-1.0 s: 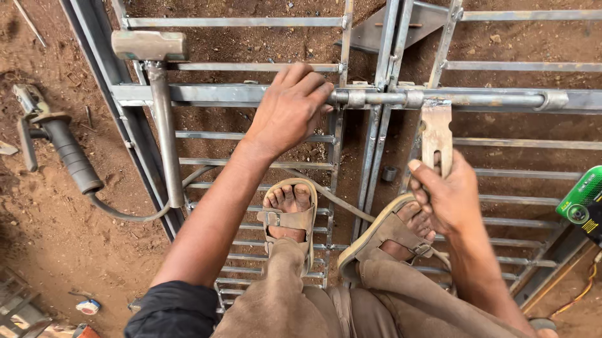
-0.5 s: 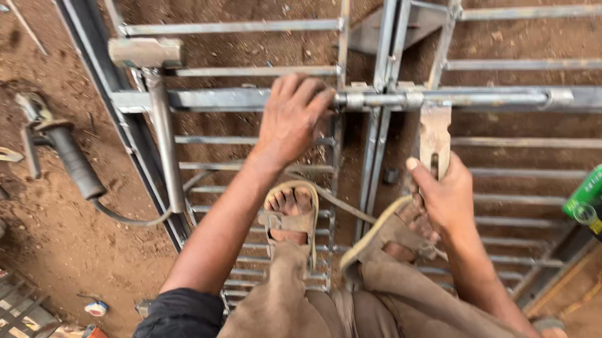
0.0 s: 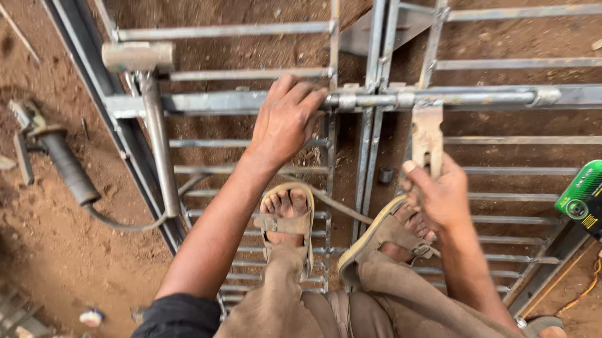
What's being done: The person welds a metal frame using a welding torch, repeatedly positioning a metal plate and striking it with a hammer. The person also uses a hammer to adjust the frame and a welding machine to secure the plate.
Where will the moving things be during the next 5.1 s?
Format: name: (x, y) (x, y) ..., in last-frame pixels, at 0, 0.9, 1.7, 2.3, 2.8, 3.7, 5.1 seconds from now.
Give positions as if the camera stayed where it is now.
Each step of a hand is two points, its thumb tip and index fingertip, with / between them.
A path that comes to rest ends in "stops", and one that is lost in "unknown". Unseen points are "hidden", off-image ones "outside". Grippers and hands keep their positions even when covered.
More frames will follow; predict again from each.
steel sliding bolt with slotted latch plate: (427, 120) (431, 122) (429, 121) (426, 122) (438, 122) (421, 125) (397, 119)
left hand: (319, 113)/(324, 95) (322, 114)/(325, 92) (320, 112)/(325, 90) (319, 116)/(325, 93) (322, 115)/(325, 92) (350, 119)/(353, 95) (93, 177)/(45, 175)
right hand: (408, 164)/(410, 160) (411, 164)/(419, 160) (408, 165)/(417, 161) (403, 168)/(413, 163) (415, 171)/(425, 160) (400, 171)/(415, 155) (421, 83)/(424, 86)

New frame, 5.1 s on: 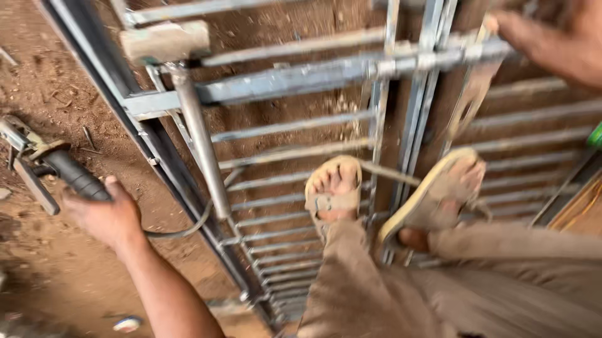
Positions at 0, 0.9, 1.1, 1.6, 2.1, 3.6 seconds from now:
steel sliding bolt with slotted latch plate: (482, 71) (506, 47) stops
welding electrode holder with black handle: (60, 163) (120, 163) (236, 150) (242, 159) (275, 149) (320, 72)
left hand: (106, 187)/(52, 193) (125, 185)/(123, 130) (244, 187)/(199, 124) (253, 191)/(193, 128) (286, 177)/(226, 116) (333, 99)/(299, 41)
right hand: (490, 26)/(487, 30) (437, 88)/(442, 81) (430, 95)/(441, 61) (430, 82)/(434, 64) (423, 84)/(435, 66) (419, 81)/(426, 75)

